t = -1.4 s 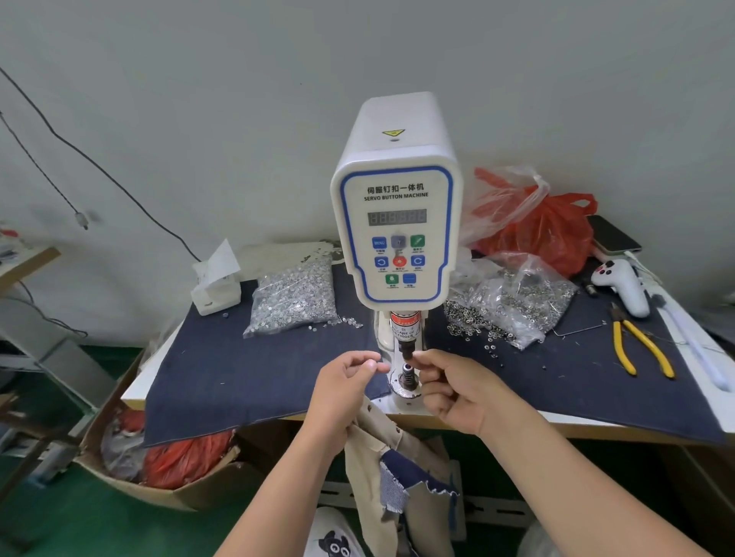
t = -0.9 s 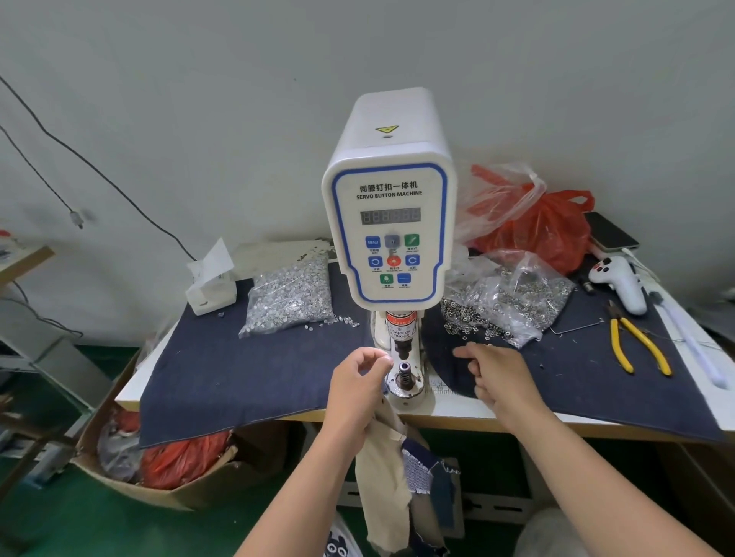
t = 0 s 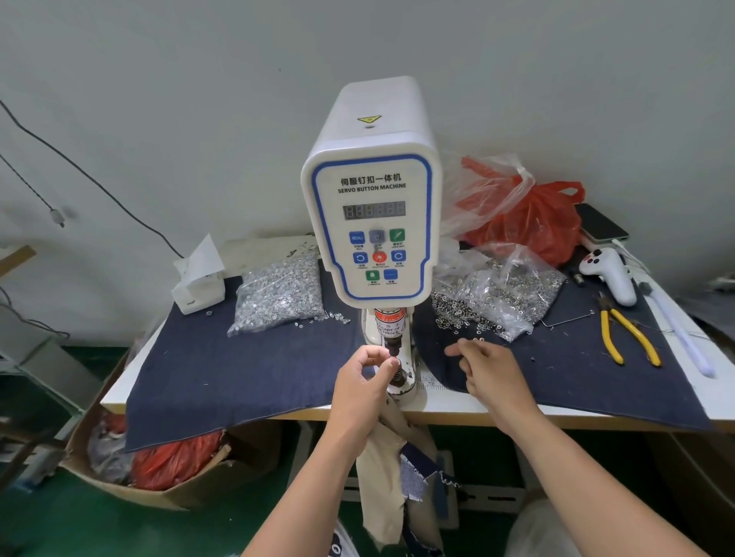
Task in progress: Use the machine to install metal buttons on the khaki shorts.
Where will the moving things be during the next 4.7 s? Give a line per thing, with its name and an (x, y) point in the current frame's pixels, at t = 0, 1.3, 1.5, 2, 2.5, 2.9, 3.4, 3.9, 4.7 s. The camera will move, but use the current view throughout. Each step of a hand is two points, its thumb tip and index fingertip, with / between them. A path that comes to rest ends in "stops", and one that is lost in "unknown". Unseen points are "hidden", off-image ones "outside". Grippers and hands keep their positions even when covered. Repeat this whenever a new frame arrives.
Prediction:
khaki shorts with navy lining: (393, 477) (408, 479) (425, 482) (421, 438) (417, 434) (413, 435) (414, 434) (414, 434) (419, 465)
left hand: (392, 356)/(393, 359) (367, 369)/(368, 373) (404, 401)/(387, 422) (368, 353)/(366, 384) (362, 358)/(359, 379) (364, 359)/(361, 385) (363, 359)/(367, 376) (364, 359)/(363, 383) (406, 393)/(393, 414)
right hand: (463, 338)/(447, 350) (402, 415)/(408, 419) (408, 399)/(423, 418) (419, 362)/(425, 380) (417, 356)/(417, 376) (418, 356)/(419, 377) (418, 355)/(422, 376) (419, 356)/(423, 379) (413, 393)/(397, 381)

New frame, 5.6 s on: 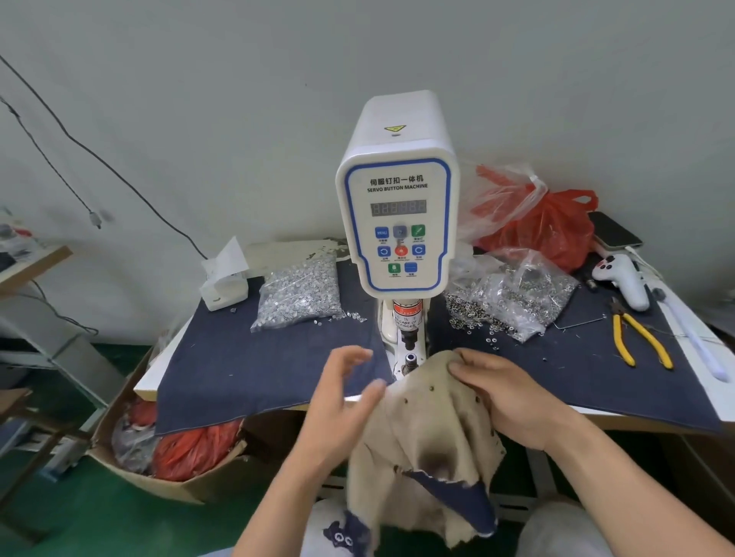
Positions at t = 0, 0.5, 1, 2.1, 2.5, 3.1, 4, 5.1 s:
khaki shorts with navy lining: (425, 448) (453, 460) (439, 471) (337, 427) (341, 424) (330, 422) (401, 454) (403, 454)
left hand: (386, 384)/(375, 364) (424, 392)/(414, 413) (421, 419)/(402, 439) (323, 325)/(318, 321) (319, 318)/(315, 317) (314, 326)/(318, 322) (391, 350)/(394, 346) (410, 352)/(409, 355)
right hand: (446, 367)/(440, 371) (447, 371)/(443, 365) (432, 405)/(453, 404) (468, 323)/(465, 332) (467, 349)/(464, 346) (418, 351)/(415, 362) (435, 346)/(419, 352) (476, 349)/(460, 348)

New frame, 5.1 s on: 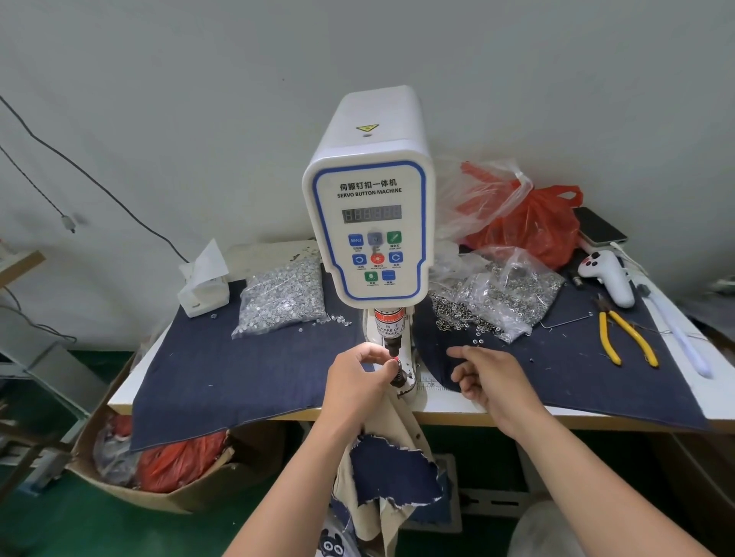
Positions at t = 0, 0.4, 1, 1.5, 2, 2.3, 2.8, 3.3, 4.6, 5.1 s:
khaki shorts with navy lining: (388, 465) (386, 463) (408, 470) (413, 469) (398, 444) (405, 438) (405, 440) (406, 439) (408, 462) (372, 446)
left hand: (394, 358)/(393, 361) (350, 363)/(366, 358) (395, 405)/(396, 405) (390, 388)/(377, 416) (373, 368)/(365, 389) (373, 361)/(367, 385) (371, 359)/(369, 387) (367, 358)/(366, 388) (376, 404)/(360, 420) (326, 355)/(329, 363)
right hand: (462, 352)/(446, 351) (458, 354)/(443, 355) (409, 399)/(397, 389) (421, 379)/(440, 400) (426, 363)/(439, 386) (423, 355)/(438, 384) (426, 356)/(436, 380) (427, 357)/(436, 381) (405, 402)/(409, 414) (473, 329)/(466, 328)

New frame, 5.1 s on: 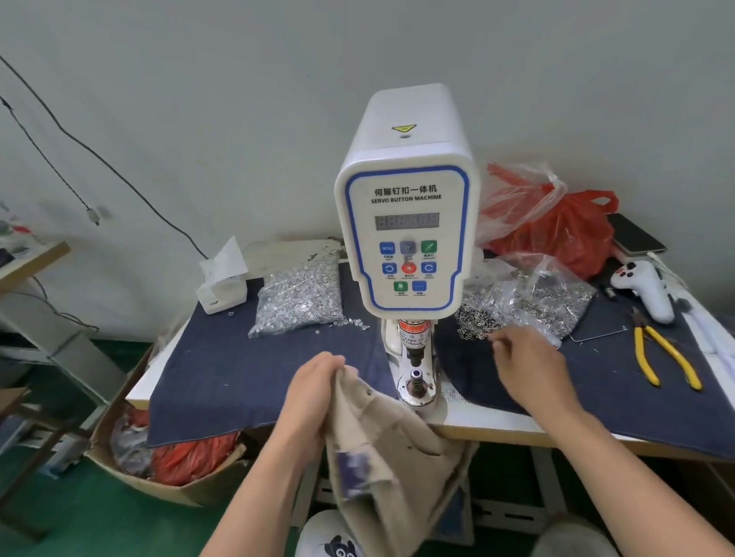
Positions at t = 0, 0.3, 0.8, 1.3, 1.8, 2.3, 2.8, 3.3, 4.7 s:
khaki shorts with navy lining: (390, 459) (332, 434) (344, 451) (341, 440) (369, 479) (399, 489) (402, 488) (402, 479) (420, 479)
left hand: (345, 361)/(348, 370) (322, 318)/(325, 328) (317, 327)/(315, 326) (316, 332)/(318, 331) (362, 372)/(361, 367) (394, 378)/(395, 373) (404, 379)/(399, 374) (407, 370)/(408, 366) (395, 378)/(402, 374)
right hand: (499, 341)/(491, 338) (504, 346)/(510, 345) (507, 333)/(509, 338) (502, 342)/(492, 336) (436, 365)/(432, 361) (433, 367)/(429, 368) (420, 371)/(417, 376) (427, 367)/(417, 371) (420, 412)/(418, 413)

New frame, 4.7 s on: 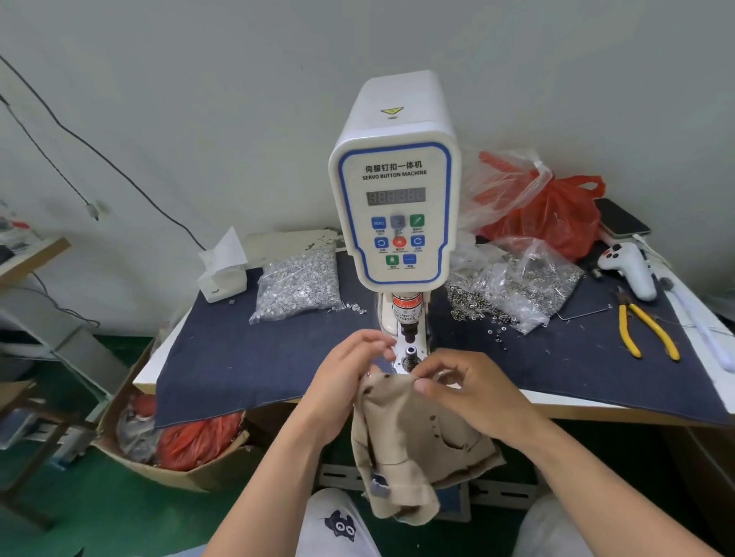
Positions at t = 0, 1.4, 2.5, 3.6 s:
khaki shorts with navy lining: (413, 442) (429, 423) (429, 425) (402, 439)
left hand: (389, 351)/(396, 348) (375, 338)/(381, 363) (376, 341)/(384, 365) (339, 345)/(346, 367)
right hand: (414, 383)/(412, 383) (428, 342)/(435, 369) (430, 342)/(440, 366) (437, 399)/(452, 417)

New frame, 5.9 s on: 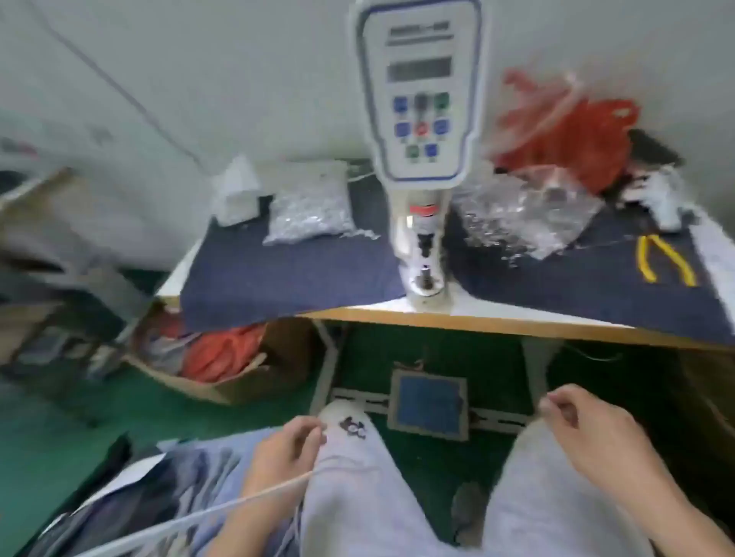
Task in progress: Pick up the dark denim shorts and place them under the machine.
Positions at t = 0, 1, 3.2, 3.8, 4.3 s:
dark denim shorts: (109, 505) outside (340, 452) (371, 448) (421, 382)
khaki garment with metal buttons: hidden outside outside outside (100, 547)
left hand: (319, 435)/(328, 437) outside outside (184, 521)/(173, 506) (343, 342)/(368, 345)
right hand: (540, 403)/(543, 407) (311, 497)/(319, 495) (360, 462)/(370, 440) (382, 404)/(371, 409) (445, 333)/(417, 348)

